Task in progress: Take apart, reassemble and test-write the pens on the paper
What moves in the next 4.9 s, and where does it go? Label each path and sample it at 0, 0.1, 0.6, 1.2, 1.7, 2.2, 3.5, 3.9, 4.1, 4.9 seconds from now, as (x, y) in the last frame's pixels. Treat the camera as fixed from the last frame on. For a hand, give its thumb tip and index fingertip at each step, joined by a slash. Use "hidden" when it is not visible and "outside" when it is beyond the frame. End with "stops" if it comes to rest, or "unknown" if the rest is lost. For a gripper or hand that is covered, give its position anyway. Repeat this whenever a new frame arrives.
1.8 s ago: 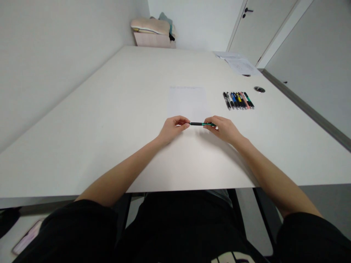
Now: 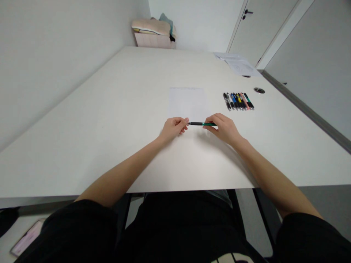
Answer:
green and black pen: (203, 123) (203, 124) (203, 124) (203, 125) (202, 125) (203, 128) (224, 97) (222, 98) stops
left hand: (190, 118)/(187, 127) (191, 119)/(188, 128) (192, 126)/(189, 122) (191, 126)/(189, 127) (191, 126)/(188, 126) (191, 129)/(190, 130) (190, 106)/(202, 111) stops
right hand: (205, 126)/(205, 125) (205, 126)/(205, 125) (205, 124)/(204, 124) (205, 124)/(205, 125) (203, 127)/(202, 125) (204, 127)/(203, 128) (239, 76)/(227, 96) (239, 78)/(227, 96) (238, 77)/(226, 96) (236, 77)/(224, 97)

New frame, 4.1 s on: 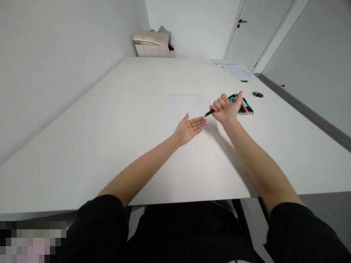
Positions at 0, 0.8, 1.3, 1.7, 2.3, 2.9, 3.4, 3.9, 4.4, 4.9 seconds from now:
green and black pen: (220, 105) (221, 105) (220, 105) (220, 105) (221, 105) (219, 106) (212, 103) (216, 101) (223, 101) (216, 97)
white sheet of paper with scribbles: (188, 112) (188, 112) (188, 112) (188, 112) (188, 112) (188, 112) (188, 112) (188, 113) (192, 126) (191, 131)
left hand: (188, 113)/(202, 118) (188, 113)/(202, 118) (188, 113)/(202, 119) (188, 114)/(202, 118) (188, 114)/(202, 119) (188, 114)/(202, 118) (201, 119)/(201, 122) (188, 115)/(190, 111) (189, 136)/(191, 128) (187, 142)/(189, 133)
right hand: (236, 85)/(225, 103) (234, 85)/(223, 104) (235, 85)/(225, 103) (240, 85)/(227, 103) (231, 85)/(223, 103) (240, 83)/(227, 103) (203, 95)/(208, 106) (203, 102)/(204, 109) (205, 104)/(207, 109) (202, 105)/(203, 103)

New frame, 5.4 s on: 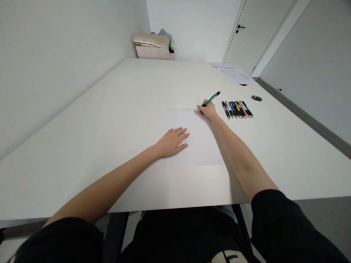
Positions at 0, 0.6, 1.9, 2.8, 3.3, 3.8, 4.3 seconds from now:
green and black pen: (209, 101) (208, 101) (209, 101) (209, 100) (209, 99) (223, 101) (216, 114)
white sheet of paper with scribbles: (191, 134) (191, 134) (191, 134) (191, 134) (191, 134) (192, 128) (188, 120)
right hand: (199, 107)/(202, 107) (199, 108)/(202, 108) (200, 107)/(203, 107) (201, 108)/(203, 106) (202, 107)/(204, 106) (208, 98)/(213, 102) (201, 108)/(207, 114)

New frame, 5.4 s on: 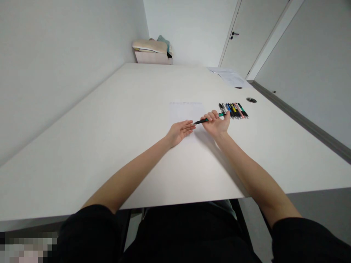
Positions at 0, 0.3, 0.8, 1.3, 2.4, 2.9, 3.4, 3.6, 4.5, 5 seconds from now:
green and black pen: (211, 118) (212, 118) (212, 116) (204, 112) (218, 109) (222, 113) stops
white sheet of paper with scribbles: (187, 120) (187, 120) (187, 120) (187, 120) (187, 120) (187, 120) (191, 121) (197, 120) (214, 119) (214, 121)
left hand: (188, 121)/(192, 123) (182, 118)/(193, 123) (187, 119)/(194, 123) (193, 125)/(192, 126) (192, 126)/(190, 129) (180, 124)/(178, 126) (160, 129)/(158, 133) (160, 130)/(158, 134) (160, 131)/(159, 134) (166, 138)/(158, 144)
right hand: (230, 109)/(219, 118) (230, 108)/(221, 119) (234, 102)/(219, 114) (198, 114)/(200, 110) (216, 113)/(218, 112) (196, 119)/(195, 117) (173, 128)/(174, 119) (180, 126)/(181, 118) (203, 122)/(202, 118) (222, 141)/(233, 146)

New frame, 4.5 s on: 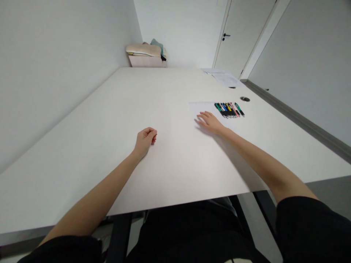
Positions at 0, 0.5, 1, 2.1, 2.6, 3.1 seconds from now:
left hand: (156, 132)/(155, 136) (162, 139)/(154, 145) (164, 142)/(156, 147) outside outside (162, 181)/(152, 191)
right hand: (199, 122)/(197, 117) (218, 139)/(229, 143) (219, 139)/(230, 144) unknown

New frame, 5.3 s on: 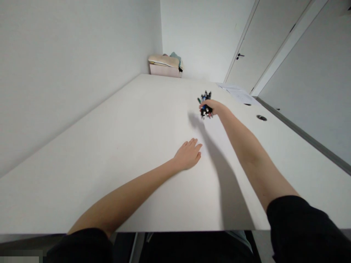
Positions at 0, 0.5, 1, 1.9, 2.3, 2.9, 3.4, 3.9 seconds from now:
white sheet of paper with scribbles: (211, 134) (211, 134) (211, 134) (208, 135) (207, 127) (203, 130) stops
bunch of assorted pens: (206, 105) (168, 111) (166, 116) (160, 117) (160, 116) (164, 115) (167, 117) (168, 115)
right hand: (200, 109)/(201, 109) (161, 113)/(168, 110) (169, 104)/(172, 110) (210, 137)/(212, 131) (205, 131)/(205, 127) (204, 135)/(203, 130) (219, 132)/(217, 130) (219, 137)/(217, 134)

